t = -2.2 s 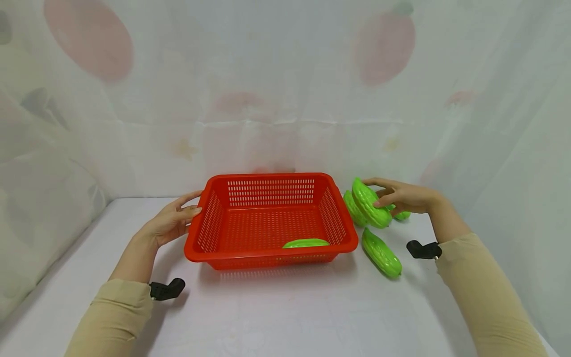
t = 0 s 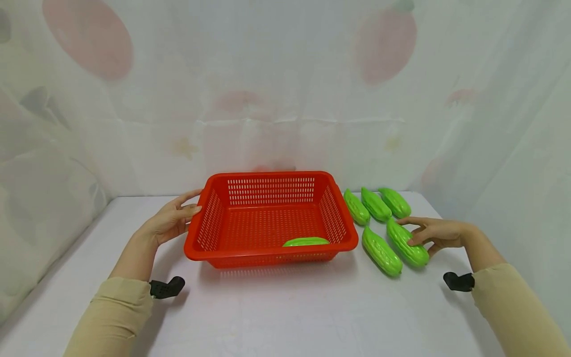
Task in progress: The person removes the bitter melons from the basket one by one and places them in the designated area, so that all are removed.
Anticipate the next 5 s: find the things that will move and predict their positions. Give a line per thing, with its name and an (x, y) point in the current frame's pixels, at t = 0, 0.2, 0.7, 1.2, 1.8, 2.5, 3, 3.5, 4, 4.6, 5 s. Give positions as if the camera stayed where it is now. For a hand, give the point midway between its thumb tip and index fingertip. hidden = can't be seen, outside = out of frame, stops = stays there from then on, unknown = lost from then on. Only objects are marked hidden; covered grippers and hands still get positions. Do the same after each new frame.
right hand: (399, 233) (399, 234) (399, 236) (399, 236) (399, 238) (396, 223) (382, 197) (352, 189) (327, 196) (305, 210) (298, 219)

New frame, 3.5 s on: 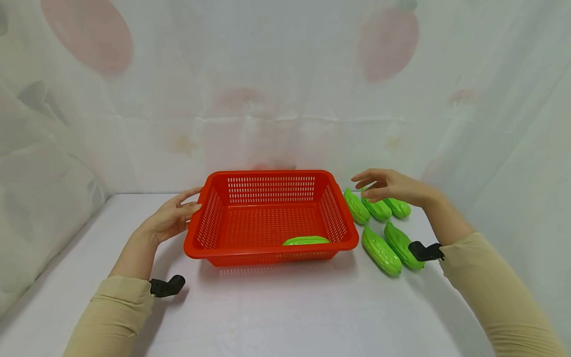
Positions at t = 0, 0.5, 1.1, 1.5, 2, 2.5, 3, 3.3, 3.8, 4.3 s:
green bitter melon: (306, 241) (306, 241) (306, 241) (306, 241) (306, 241) (306, 241) (303, 242) (303, 242) (300, 240) (296, 233)
right hand: (352, 189) (327, 195) (305, 208) (298, 218) (288, 230) (286, 236) (287, 241) (291, 244) (288, 242) (283, 233)

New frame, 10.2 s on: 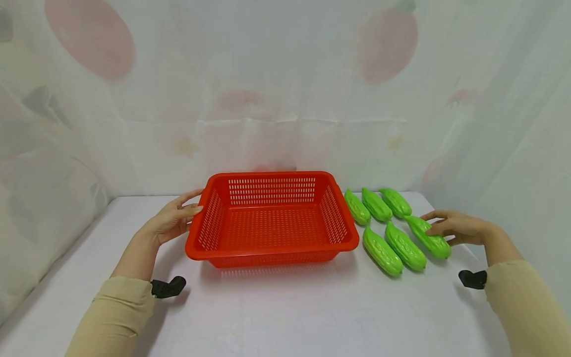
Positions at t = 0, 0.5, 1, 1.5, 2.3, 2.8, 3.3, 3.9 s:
right hand: (419, 227) (419, 231) (420, 233) (420, 233) (420, 234) (419, 233) (417, 222) (400, 184)

